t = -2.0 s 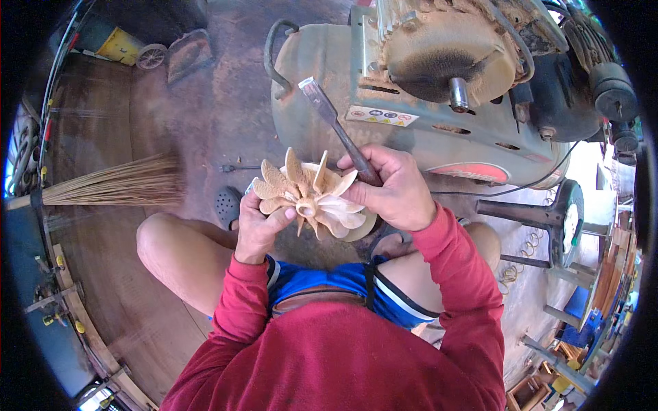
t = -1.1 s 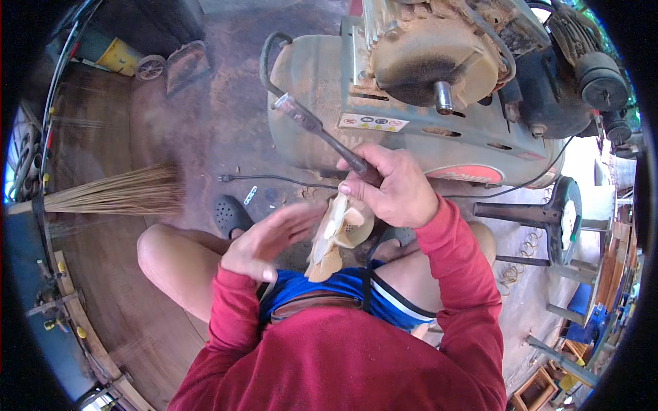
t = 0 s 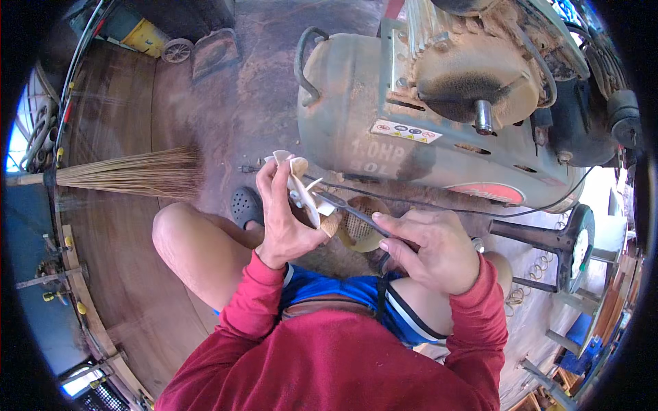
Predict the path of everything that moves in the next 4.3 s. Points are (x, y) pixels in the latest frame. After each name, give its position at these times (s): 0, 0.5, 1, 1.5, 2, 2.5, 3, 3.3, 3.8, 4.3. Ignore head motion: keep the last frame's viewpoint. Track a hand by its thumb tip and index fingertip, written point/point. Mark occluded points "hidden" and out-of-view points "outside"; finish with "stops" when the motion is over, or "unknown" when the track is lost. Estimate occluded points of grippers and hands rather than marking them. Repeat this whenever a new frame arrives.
dusty white plastic fan impeller: (303, 193) (294, 188) (297, 187) (305, 196) (312, 193) (301, 193) (302, 193) (312, 199) (313, 196) (307, 210)
metal chisel with dark handle: (360, 215) (350, 206) (358, 205) (361, 219) (340, 218) (355, 218) (356, 218) (357, 200) (383, 213) (376, 202)
left hand: (329, 218)/(288, 159) (326, 206)/(268, 161) (322, 205)/(273, 157) (337, 221)/(295, 163) (337, 215)/(297, 163) (332, 211)/(284, 163) (329, 209)/(286, 162) (342, 218)/(287, 166) (320, 219)/(305, 162) (317, 235)/(299, 164)
right hand: (390, 243)/(378, 219) (370, 233)/(366, 210) (377, 230)/(369, 212) (388, 233)/(378, 218) (368, 242)/(359, 221) (382, 241)/(373, 224) (375, 236)/(368, 221) (376, 227)/(369, 209) (422, 223)/(412, 207) (409, 231)/(403, 207)

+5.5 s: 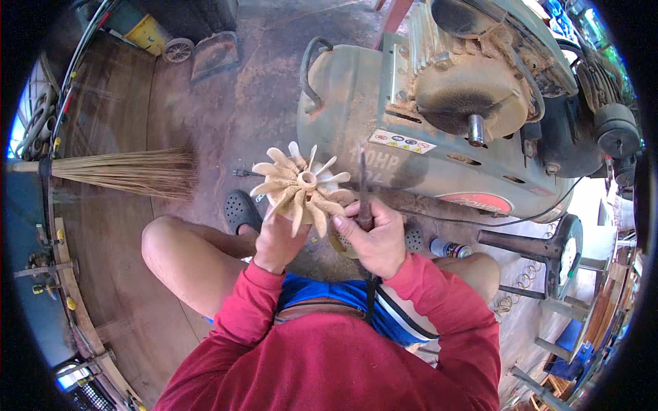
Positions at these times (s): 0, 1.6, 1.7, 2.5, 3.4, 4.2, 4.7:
dusty white plastic fan impeller: (303, 188) (287, 83) (286, 81) (319, 47) (334, 49) stops
metal chisel with dark handle: (364, 190) (373, 169) (375, 167) (350, 143) (356, 144) (343, 135) (360, 141)
left hand: (247, 223)/(301, 168) (276, 41)/(289, 40) (269, 39)/(283, 40) (317, 8)/(328, 24) (327, 9)/(339, 24) (320, 9)/(331, 24) (321, 9)/(332, 25)
right hand: (337, 221)/(345, 217) (383, 218)/(382, 176) (383, 217)/(384, 173) (361, 190)/(362, 149) (367, 189)/(359, 145) (352, 178)/(351, 137) (376, 187)/(364, 144)

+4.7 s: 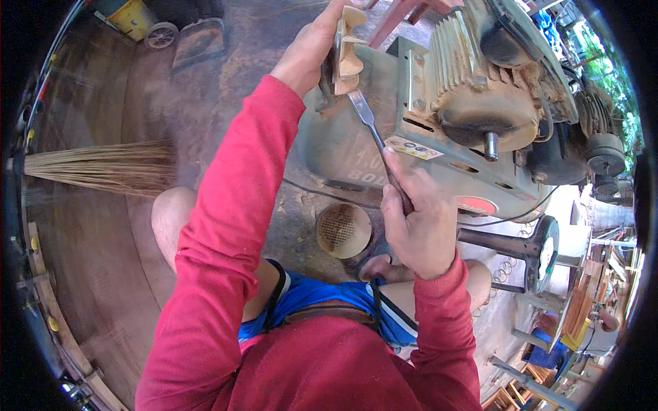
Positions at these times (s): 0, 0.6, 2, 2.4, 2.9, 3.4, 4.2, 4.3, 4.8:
dusty white plastic fan impeller: (347, 49) (342, 49) (332, 46) (343, 49) (347, 51) (344, 55) (324, 50) (317, 44) (294, 27)
metal chisel with dark handle: (380, 147) (367, 142) (369, 146) (375, 146) (370, 146) (360, 130) (362, 130) (357, 118) (342, 118)
left hand: (346, 4)/(350, 22) (347, 4)/(350, 21) outside/(342, 11) outside/(351, 18) outside/(365, 18) outside/(358, 16) outside/(342, 4) outside outside
right hand: (393, 193)/(387, 151) (379, 187)/(374, 148) (376, 186)/(378, 150) (389, 186)/(384, 150) (383, 185)/(377, 151) (360, 174)/(366, 138) (366, 172)/(367, 141) (362, 164)/(362, 133) (340, 172)/(350, 136)

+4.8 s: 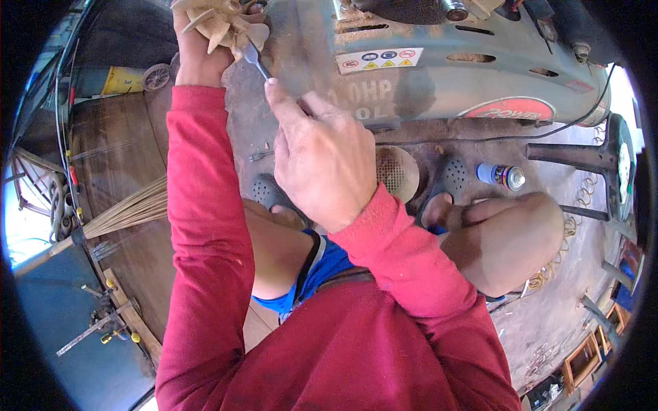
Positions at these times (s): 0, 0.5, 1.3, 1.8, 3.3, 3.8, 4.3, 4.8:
dusty white plastic fan impeller: (224, 18) (227, 19) (224, 27) (225, 27) (232, 25) (227, 28) (230, 28) (236, 24)
metal chisel with dark handle: (265, 75) (266, 81) (255, 91) (264, 86) (259, 88) (260, 94) (288, 82) (292, 96)
left hand: outside (182, 1)/outside (177, 19)/outside (178, 14)/outside (180, 18)/outside (176, 27)/outside (178, 30)/outside (189, 22)/outside
right hand: (293, 126)/(287, 85) (283, 136)/(276, 89) (261, 134)/(262, 92) (275, 135)/(270, 91) (266, 133)/(267, 90) (266, 131)/(267, 94) (282, 94)/(281, 59) (298, 145)/(300, 101)

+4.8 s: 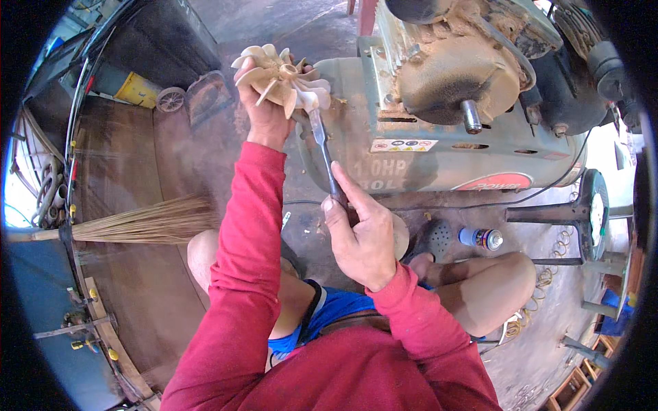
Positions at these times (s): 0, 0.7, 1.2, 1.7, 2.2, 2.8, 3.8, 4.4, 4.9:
dusty white plastic fan impeller: (282, 79) (289, 78) (289, 78) (288, 81) (295, 72) (299, 77) (301, 88) (302, 93) (322, 86)
metal chisel with dark handle: (329, 164) (338, 156) (336, 152) (363, 171) (367, 136) (360, 156) (362, 170) (362, 172) (348, 171)
left hand: (241, 63)/(276, 50) (254, 59)/(278, 48) (253, 59)/(279, 49) (250, 60)/(273, 50) (259, 46)/(289, 44) (265, 52)/(292, 45) (268, 95)/(281, 72) (274, 106)/(293, 90) (278, 91)/(290, 85)
right hand: (330, 207)/(334, 170) (331, 193)/(344, 157) (331, 195)/(343, 158) (361, 208)/(370, 171) (380, 172)/(370, 135) (385, 178)/(372, 143) (376, 205)/(371, 170) (367, 212)/(364, 184) (358, 211)/(355, 176)

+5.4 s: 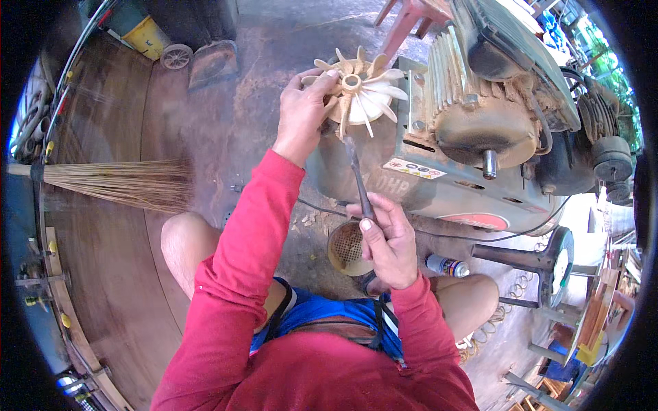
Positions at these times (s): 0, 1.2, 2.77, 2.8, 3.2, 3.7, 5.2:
dusty white plastic fan impeller: (354, 90) (338, 82) (349, 86) (351, 87) (346, 85) (352, 84) (316, 74)
metal chisel with dark handle: (360, 185) (343, 167) (357, 142) (359, 144) (355, 142) (352, 162) (389, 190)
left hand: (332, 73)/(327, 72) (312, 69)/(320, 70) (319, 67)/(318, 72) (318, 68)/(318, 72) (318, 67)/(322, 71) (323, 68)/(319, 71) (297, 74)/(282, 69)
right hand: (365, 224)/(370, 197) (347, 211)/(351, 180) (357, 185)/(360, 157) (357, 183)/(360, 155) (351, 177)/(354, 151) (351, 200)/(357, 173) (377, 235)/(388, 202)

